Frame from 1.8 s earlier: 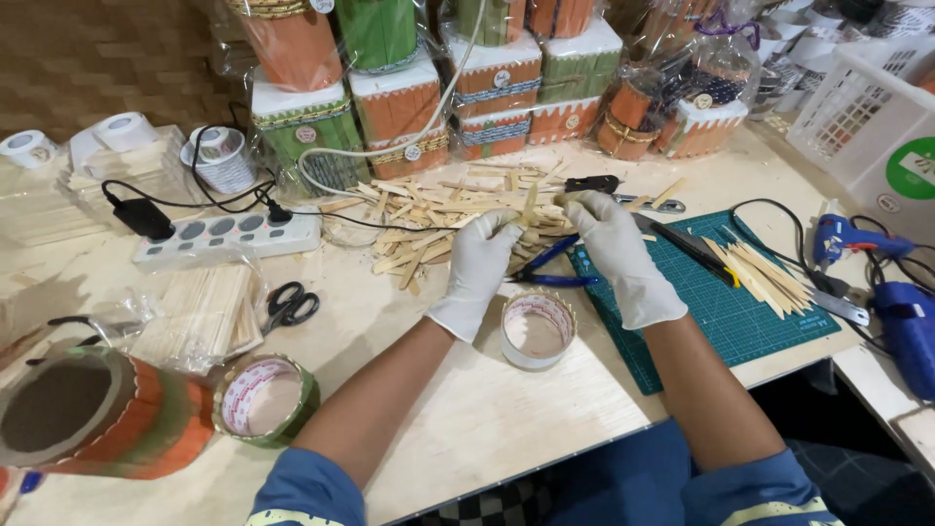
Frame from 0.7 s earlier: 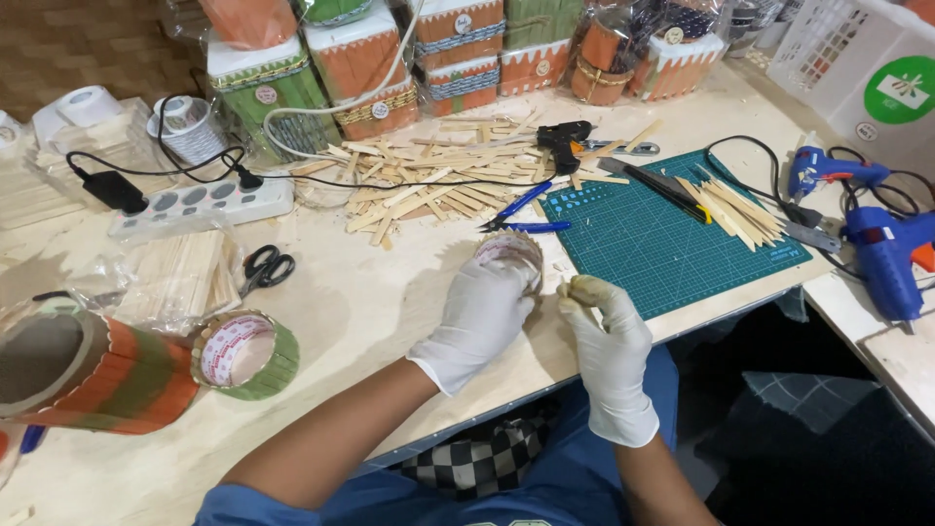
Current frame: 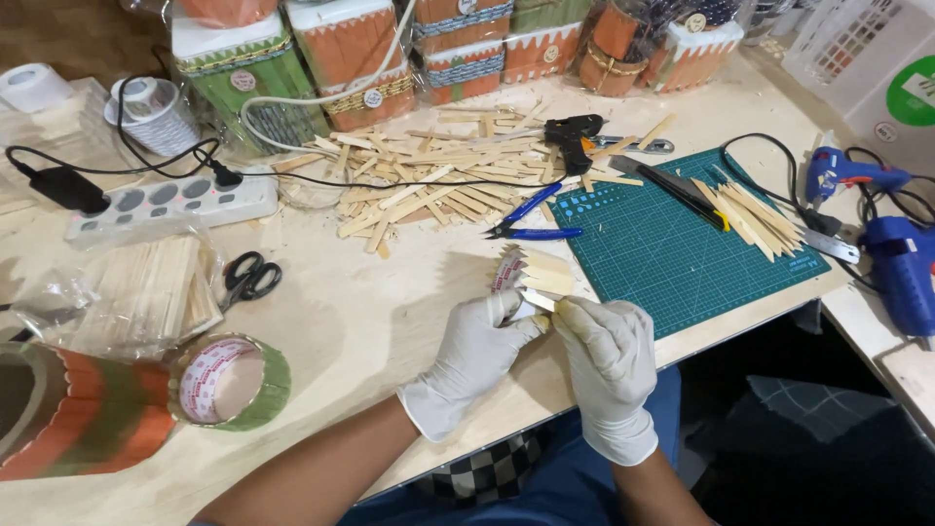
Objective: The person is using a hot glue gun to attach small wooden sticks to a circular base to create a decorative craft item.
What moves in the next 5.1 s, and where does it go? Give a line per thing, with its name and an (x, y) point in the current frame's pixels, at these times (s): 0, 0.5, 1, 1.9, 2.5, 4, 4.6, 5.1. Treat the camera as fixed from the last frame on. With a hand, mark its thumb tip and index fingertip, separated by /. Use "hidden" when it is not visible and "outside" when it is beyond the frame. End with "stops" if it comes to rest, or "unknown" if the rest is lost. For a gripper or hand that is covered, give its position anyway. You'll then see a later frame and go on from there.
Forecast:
tape-roll base partly covered with sticks: (529, 282) (532, 286) (531, 288) (532, 291) (530, 291) (540, 291) (540, 272) (549, 275)
short pointed wooden stick: (539, 300) (535, 300) (533, 305) (537, 307) (534, 309) (542, 311) (551, 295) (563, 300)
left hand: (550, 323)/(543, 311) (546, 315)/(532, 333) (541, 313)/(533, 332) (553, 321)/(544, 332) (549, 319)/(535, 331) (561, 323)/(548, 335) (544, 313)/(528, 300) (559, 328)/(535, 307)
right hand: (551, 316)/(559, 310) (559, 298)/(567, 301) (553, 306)/(564, 307) (546, 326)/(553, 326) (561, 318)/(554, 321) (558, 323)/(563, 327) (563, 312)/(565, 315) (566, 310)/(571, 314)

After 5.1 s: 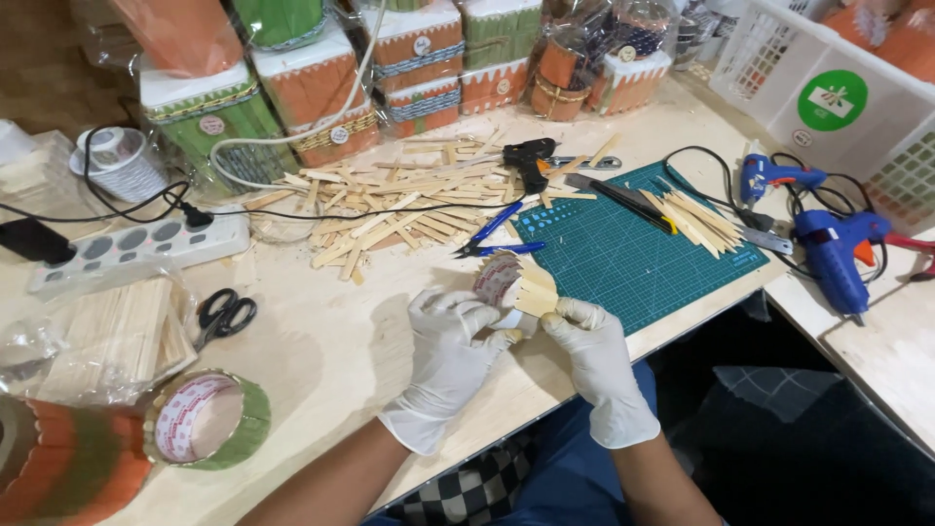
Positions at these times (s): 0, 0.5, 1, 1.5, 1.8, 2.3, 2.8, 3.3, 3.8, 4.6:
tape-roll base partly covered with sticks: (516, 286) (471, 314) (476, 325) (471, 327) stops
long flat wooden stick: hidden hidden hidden hidden hidden hidden hidden (424, 191) (440, 238) (437, 222)
left hand: (526, 332)/(503, 315) (498, 329)/(486, 339) (533, 360)/(496, 331) unknown
right hand: (534, 316)/(539, 320) (546, 318)/(557, 360) (556, 319)/(557, 351) unknown

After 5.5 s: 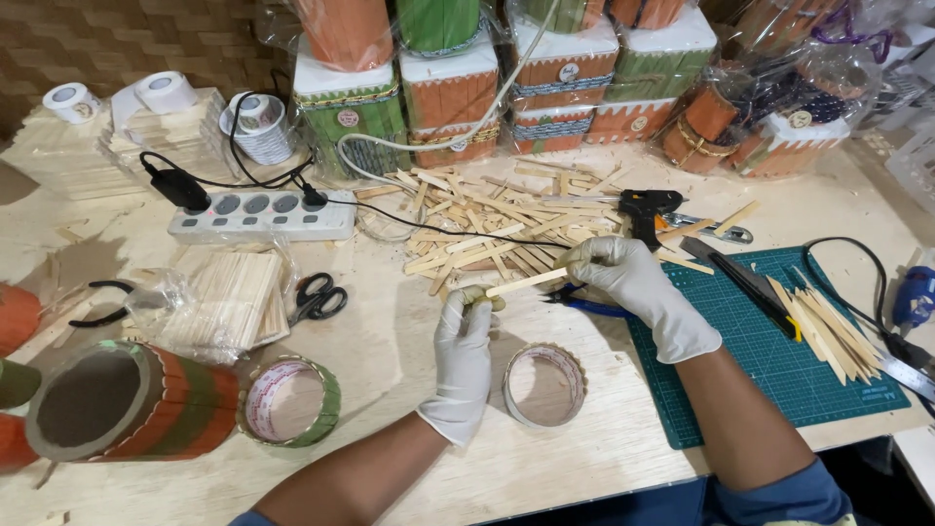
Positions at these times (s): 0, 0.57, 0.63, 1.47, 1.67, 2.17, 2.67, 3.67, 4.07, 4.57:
long flat wooden stick: (526, 282) (517, 289) (516, 289) (515, 274) (512, 283) (510, 288) (502, 287) (538, 281) (534, 278) (502, 209)
blue-handled cutting pliers: (577, 298) (577, 298) (577, 298) (577, 298) (577, 298) (577, 298) (577, 298) (577, 298) (585, 293) (585, 232)
left hand: (490, 303)/(488, 296) (482, 301)/(483, 294) (484, 300)/(484, 293) (485, 293)/(480, 276) (478, 291)/(477, 281) (479, 296)/(482, 288) (514, 303)/(512, 292) (507, 300)/(510, 298) (499, 295)/(502, 289) (479, 232)/(479, 227)
right hand: (563, 270)/(562, 270) (547, 298)/(539, 294) (546, 297)/(538, 292) (550, 284)/(546, 283) (548, 291)/(546, 293) (547, 294)/(545, 301) (535, 295)/(535, 292) (603, 333)/(605, 268) (599, 334)/(614, 274) (575, 256)/(581, 231)

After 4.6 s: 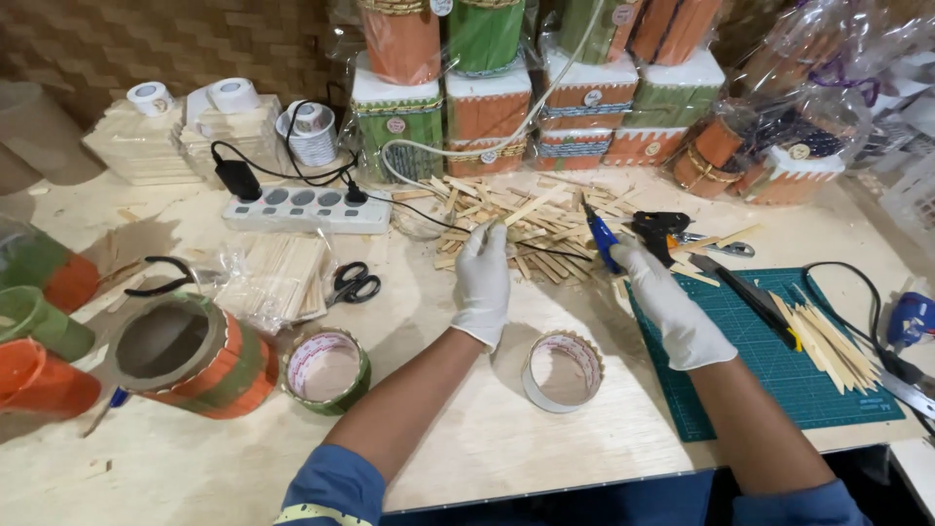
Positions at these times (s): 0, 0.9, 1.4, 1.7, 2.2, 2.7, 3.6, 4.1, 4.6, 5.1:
long flat wooden stick: (532, 206) (542, 220) (551, 228) (552, 229) (550, 230) (545, 230) (548, 228) (579, 208) stops
blue-handled cutting pliers: (602, 237) (568, 259) (564, 262) (563, 265) (565, 263) (568, 260) (570, 257) (593, 245) stops
left hand: (511, 224)/(508, 222) (502, 232)/(511, 237) (516, 239)/(521, 240) (512, 240)/(521, 243) (515, 237)/(523, 247) (495, 233)/(499, 229) (471, 229)/(486, 226) (471, 229)/(523, 225) (470, 232)/(514, 238) (472, 231)/(517, 250)
right hand: (597, 249)/(600, 231) (568, 269)/(563, 275) (569, 275)/(560, 269) (573, 282)/(562, 278) (574, 278)/(564, 271) (575, 272)/(567, 268) (582, 272)/(577, 268) (600, 260)/(593, 257) stops

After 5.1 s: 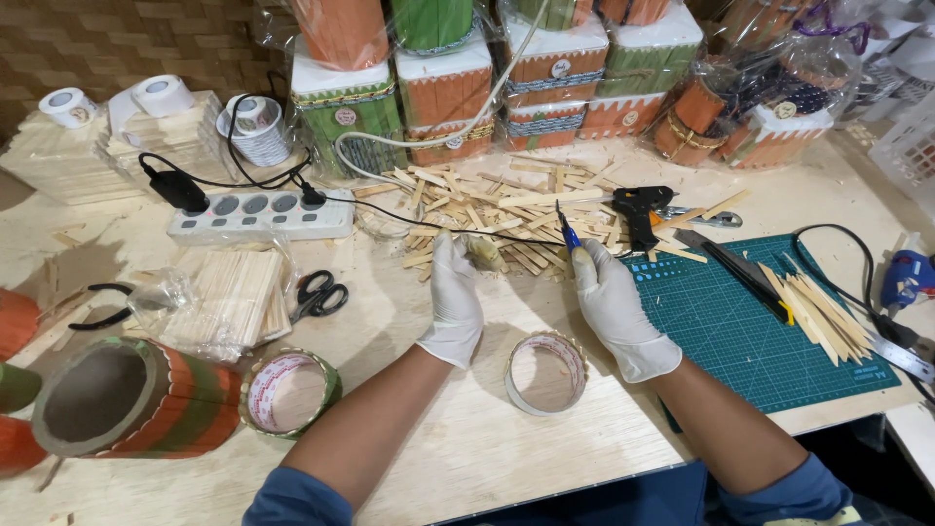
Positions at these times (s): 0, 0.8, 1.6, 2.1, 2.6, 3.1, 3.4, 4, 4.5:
long flat wooden stick: (552, 196) (553, 196) (539, 206) (530, 213) stops
blue-handled cutting pliers: (570, 235) (570, 234) (567, 244) (560, 245) stops
left hand: (439, 233)/(490, 248) (506, 248)/(522, 272) (475, 229)/(490, 224) (464, 225)/(486, 223) (495, 226)/(504, 238) (494, 227)/(502, 239) (499, 229)/(504, 230) (490, 227)/(507, 238) (478, 230)/(501, 240)
right hand: (576, 250)/(570, 250) (579, 252)/(572, 251) (578, 242)/(554, 267) (568, 259)/(563, 267) (563, 263)/(557, 260) stops

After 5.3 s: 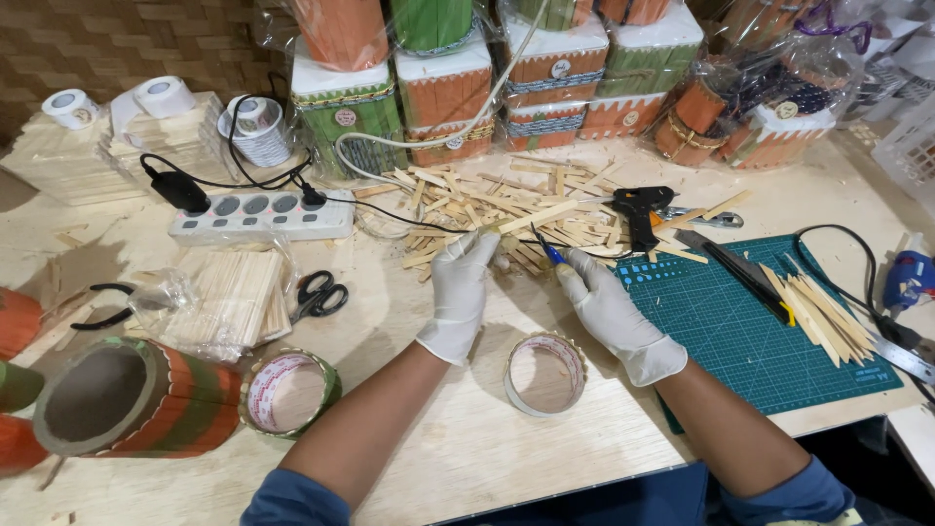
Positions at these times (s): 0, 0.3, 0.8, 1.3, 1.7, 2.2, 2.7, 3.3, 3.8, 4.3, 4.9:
long flat wooden stick: (535, 218) (540, 221) (540, 220) (539, 222) (540, 222) (544, 224) (554, 226) (558, 227) (541, 219) (530, 262) (548, 246)
blue-handled cutting pliers: (551, 253) (557, 256) (556, 257) (552, 254) (553, 254) (556, 255) (560, 253) (569, 256) (560, 265) (585, 243) (577, 249)
left hand: (502, 233)/(504, 231) (509, 239)/(512, 248) (507, 240)/(510, 249) (509, 238)/(513, 251) (510, 237)/(512, 247) (511, 240)/(512, 244) (517, 244)/(520, 254) (522, 243)/(526, 255) (505, 235)/(511, 242) (496, 248)/(501, 240) (535, 249)/(528, 229)
right hand: (565, 269)/(557, 255) (565, 271)/(557, 267) (568, 273)/(556, 273) (564, 268)/(555, 269) (563, 266)/(556, 269) (564, 263)/(555, 260) (563, 263)/(560, 264) (564, 263)/(566, 266) (544, 271)/(547, 260) (558, 261)/(559, 257) (547, 285)/(553, 269)

